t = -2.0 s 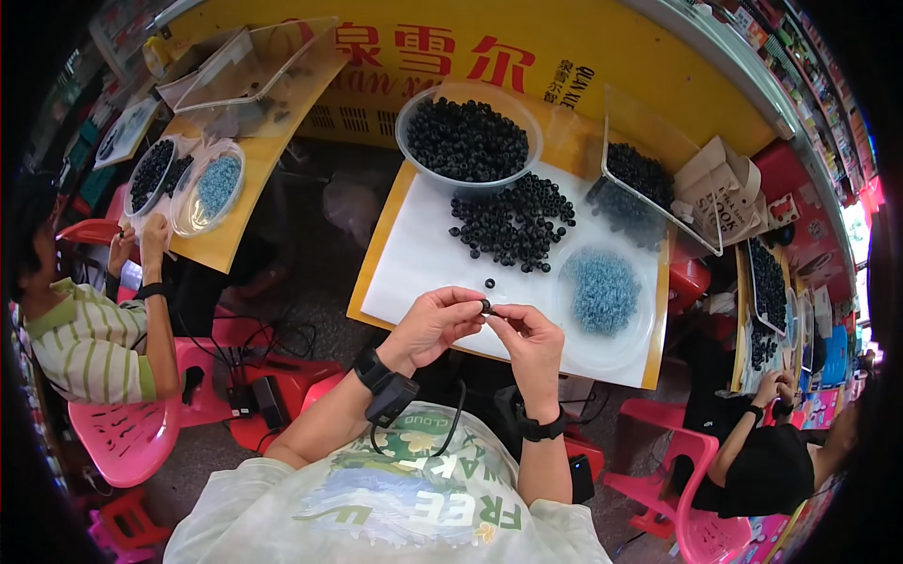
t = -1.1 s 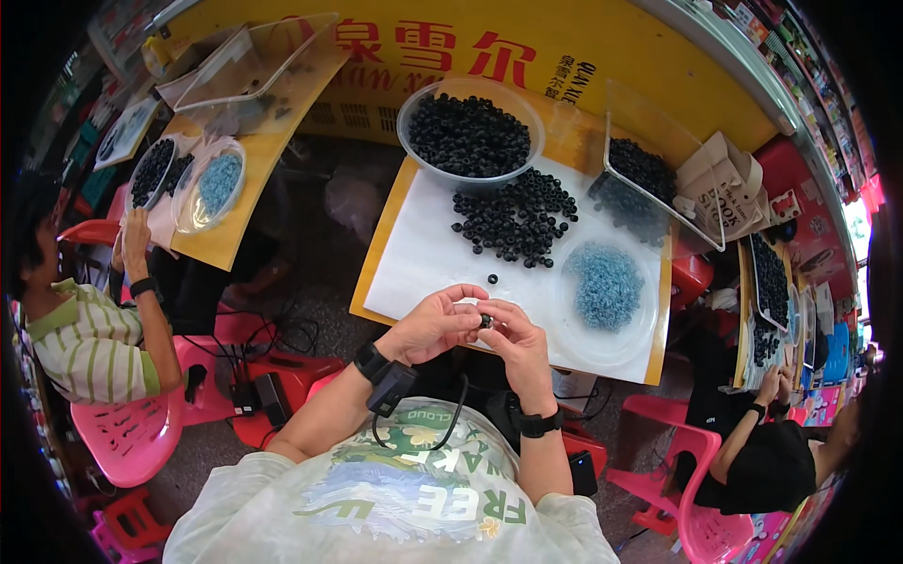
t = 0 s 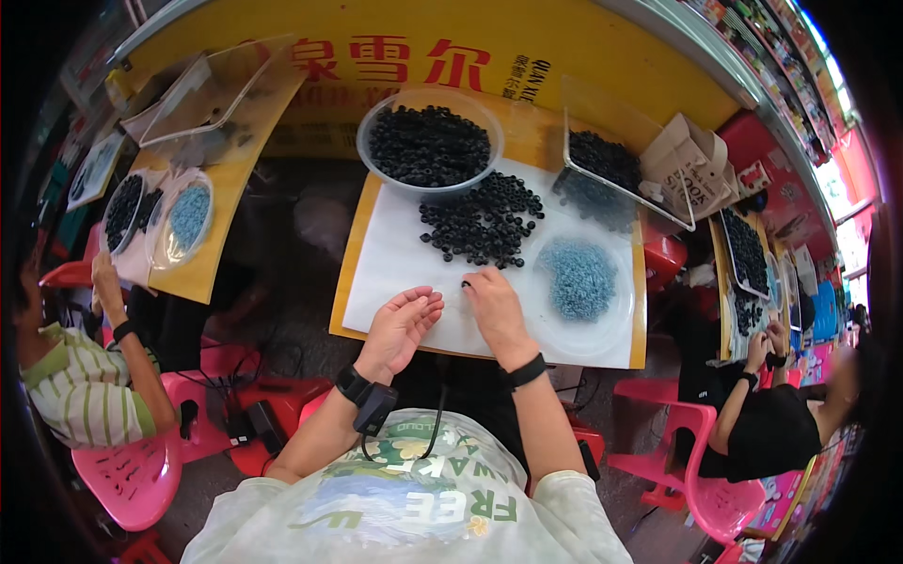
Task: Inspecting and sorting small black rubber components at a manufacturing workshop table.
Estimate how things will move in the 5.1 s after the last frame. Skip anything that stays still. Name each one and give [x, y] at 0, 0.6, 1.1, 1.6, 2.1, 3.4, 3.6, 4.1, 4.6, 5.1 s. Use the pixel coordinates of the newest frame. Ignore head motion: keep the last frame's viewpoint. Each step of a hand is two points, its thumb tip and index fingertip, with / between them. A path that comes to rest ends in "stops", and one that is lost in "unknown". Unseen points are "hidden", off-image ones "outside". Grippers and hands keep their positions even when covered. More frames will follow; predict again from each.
black round rubber component: [466, 285] [447, 312] [451, 312] [452, 313] hidden [475, 307] [465, 306] [447, 306] [458, 301] [463, 309]
left hand: [421, 298]/[429, 290] [441, 306]/[447, 301] [444, 307]/[452, 303] [444, 310]/[452, 305] [498, 309]/[503, 295] [465, 312]/[471, 302] [456, 309]/[461, 298] [438, 307]/[443, 299] [445, 304]/[451, 294] [452, 310]/[460, 300]
right hand: [466, 290]/[469, 276] [537, 283]/[538, 278] [559, 287]/[553, 279] [546, 280]/[544, 271] [539, 296]/[533, 286] [486, 319]/[488, 309] [509, 288]/[510, 282] [492, 263]/[492, 258] [474, 311]/[475, 298] [469, 323]/[476, 312]

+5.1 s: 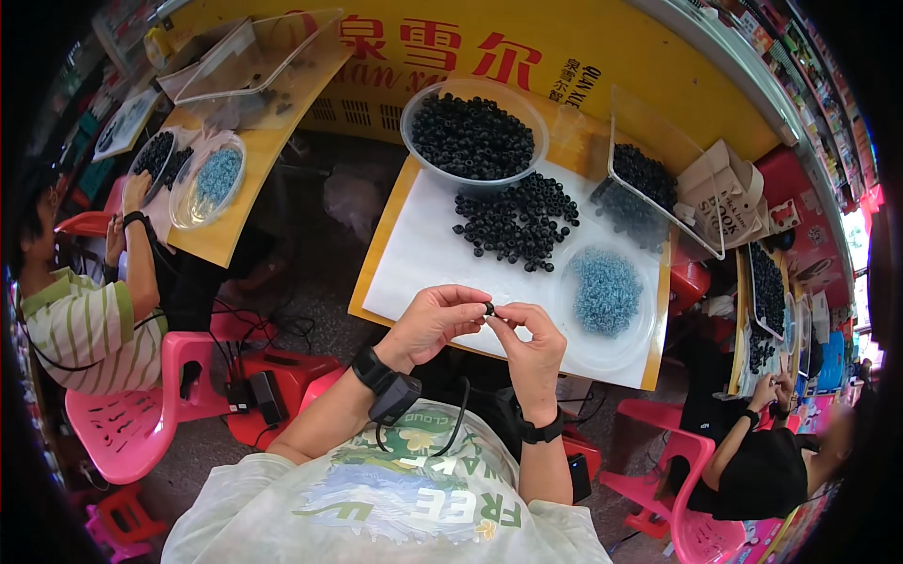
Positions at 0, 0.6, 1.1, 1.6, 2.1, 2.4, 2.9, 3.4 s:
black round rubber component: [488, 307] [483, 335] [509, 310] hidden hidden hidden hidden hidden
black round rubber component: hidden hidden hidden [547, 254] [493, 296] [444, 314] [437, 299] [506, 313]
small black plug: hidden hidden hidden hidden hidden [460, 336] [459, 298] [459, 298]
left hand: [477, 306]/[486, 297] [478, 329]/[489, 309] [471, 328]/[484, 321] [459, 315]/[473, 309] [483, 301]/[489, 289] [438, 312]/[444, 307] [431, 296]/[442, 288] [499, 318]/[510, 309]
right hand: [493, 322]/[501, 312] [479, 347]/[486, 324] [517, 318]/[517, 299] [553, 259]/[554, 247] [502, 302]/[505, 292] [462, 342]/[468, 333] [520, 326]/[520, 314] [513, 317]/[511, 313]

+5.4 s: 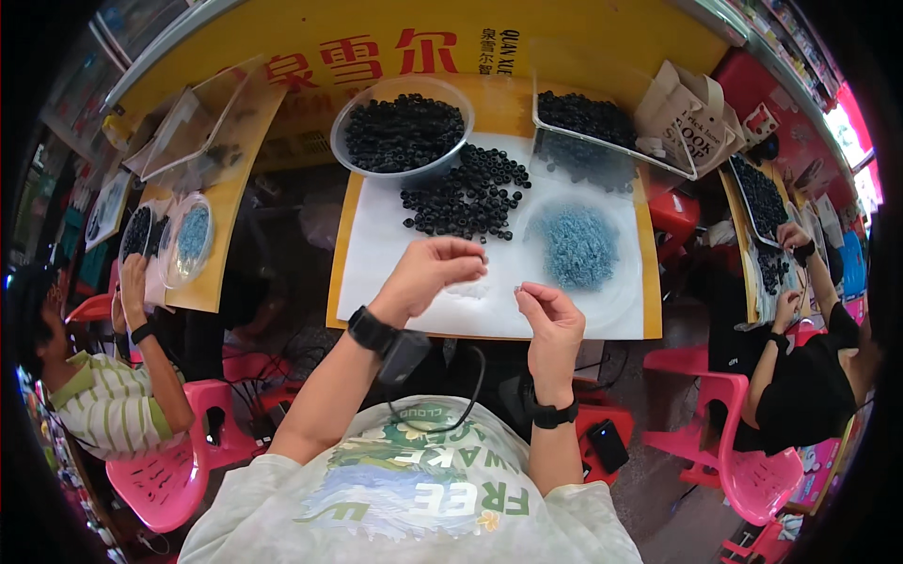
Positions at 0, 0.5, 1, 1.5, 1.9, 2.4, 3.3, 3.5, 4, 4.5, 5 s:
black round rubber component: hidden [460, 293] [416, 301] [401, 306] [414, 322] [416, 330] [426, 355] [426, 356] hidden hidden hidden
small black plug: [425, 289] [425, 289] [425, 289] [432, 284] [433, 320] [416, 338] hidden hidden hidden hidden hidden
black round rubber component: hidden hidden hidden hidden hidden hidden hidden hidden hidden [476, 231] [432, 280]
left hand: [474, 262]/[481, 254] [451, 298]/[462, 285] [406, 307]/[415, 295] [391, 311]/[398, 300] [400, 326]/[407, 314] [404, 331]/[415, 318] [418, 353]/[431, 327] [416, 355]/[432, 330] [401, 285]/[435, 274] [400, 295]/[416, 278] [411, 295]/[423, 286]
right hand: [522, 295]/[524, 286] [470, 304]/[471, 289] [464, 285]/[461, 273] [437, 290]/[434, 276] [445, 322]/[437, 309] [428, 342]/[427, 331] [430, 366]/[421, 343] [428, 365]/[421, 346] [520, 203]/[517, 184] [482, 236]/[482, 226] [437, 288]/[433, 270]

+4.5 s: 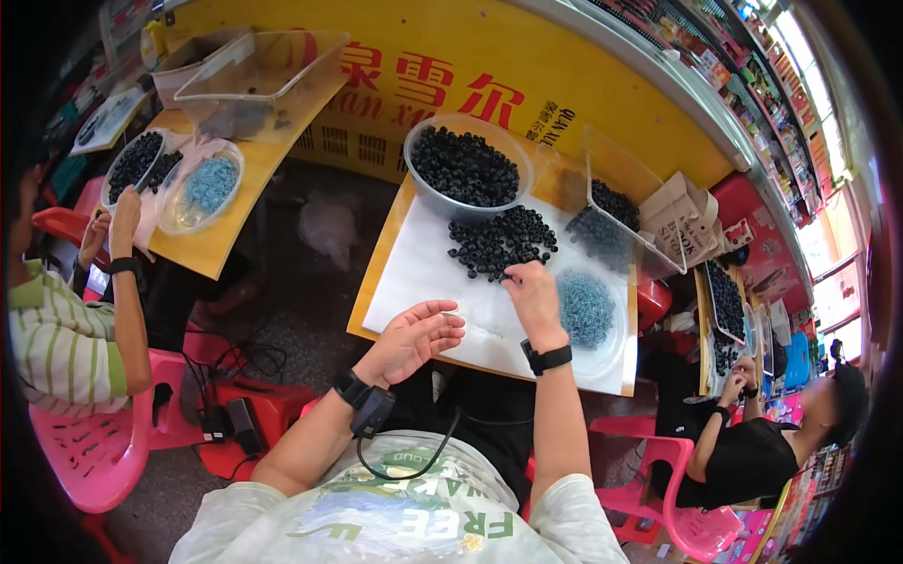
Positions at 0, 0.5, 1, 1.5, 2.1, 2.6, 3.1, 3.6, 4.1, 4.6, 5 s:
black round rubber component: [505, 276] [472, 310] [465, 333] [462, 332] [443, 314] [444, 311] [456, 321] [452, 317] [461, 327] stops
left hand: [441, 316]/[455, 305] [448, 320]/[457, 314] [454, 331]/[463, 327] [455, 330]/[462, 330] [436, 310]/[446, 307] [435, 309]/[445, 303] [444, 321]/[454, 318] [440, 315]/[451, 311] [450, 324]/[459, 319] stops
right hand: [510, 282]/[511, 273] [475, 319]/[474, 301] [468, 343]/[473, 329] [466, 338]/[468, 333] [497, 305]/[499, 303] [499, 309]/[502, 303] [461, 331]/[464, 322] [491, 330]/[494, 322] [475, 335]/[479, 331] [473, 338]/[473, 326] [468, 340]/[470, 330]

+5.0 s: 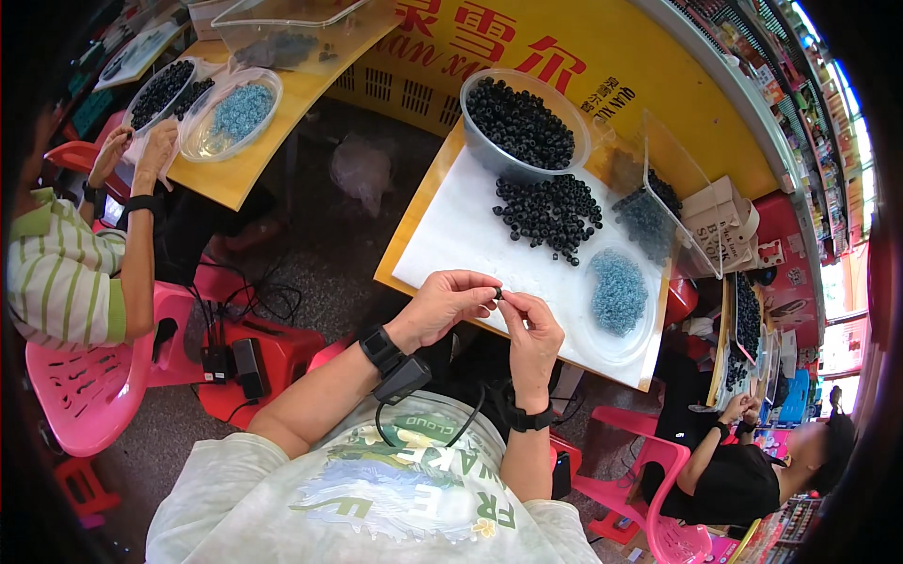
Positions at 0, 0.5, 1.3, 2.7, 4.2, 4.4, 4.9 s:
left hand: [489, 291]/[498, 284] [490, 298]/[500, 281] [483, 275]/[500, 277] [472, 281]/[471, 273] [478, 285]/[480, 275] [469, 272]/[470, 262] [476, 281]/[481, 272]
right hand: [503, 305]/[506, 295] [498, 314]/[501, 299] [661, 212]/[666, 197] [487, 286]/[487, 281] [490, 291]/[489, 289] [498, 293]/[498, 291] [491, 289]/[493, 282]

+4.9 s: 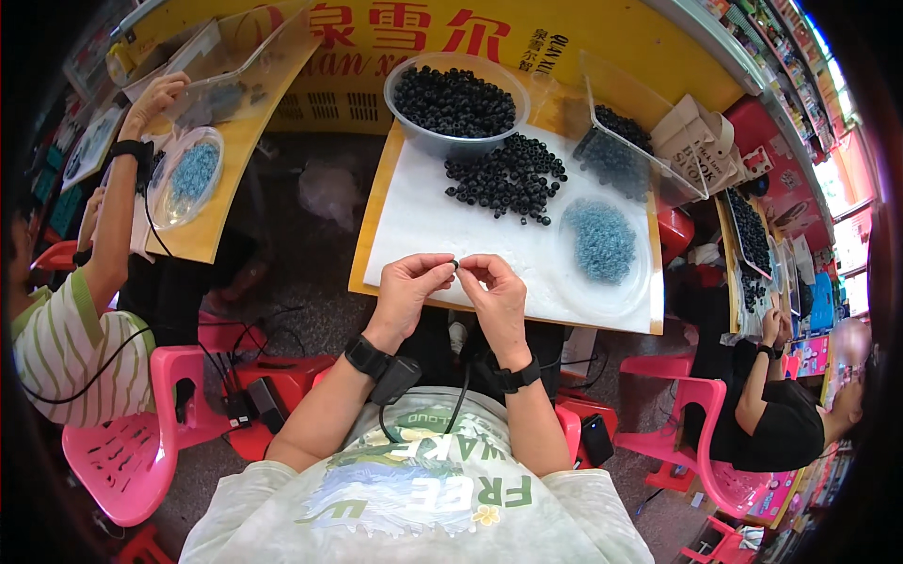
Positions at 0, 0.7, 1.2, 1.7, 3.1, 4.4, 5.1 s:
black round rubber component: [454, 264] [456, 266] [435, 249] [427, 248] [428, 250] [473, 282] [454, 264]
left hand: [447, 267]/[450, 257] [450, 270]/[454, 259] [424, 249]/[428, 240] [418, 250]/[424, 239] [418, 251]/[423, 240] [462, 283]/[473, 275] [442, 268]/[453, 255]
right hand: [462, 271]/[464, 264] [466, 274]/[470, 262] [489, 267]/[491, 253] [548, 264]/[546, 256] [627, 282]/[630, 279] [481, 294]/[486, 285] [488, 260]/[485, 251]

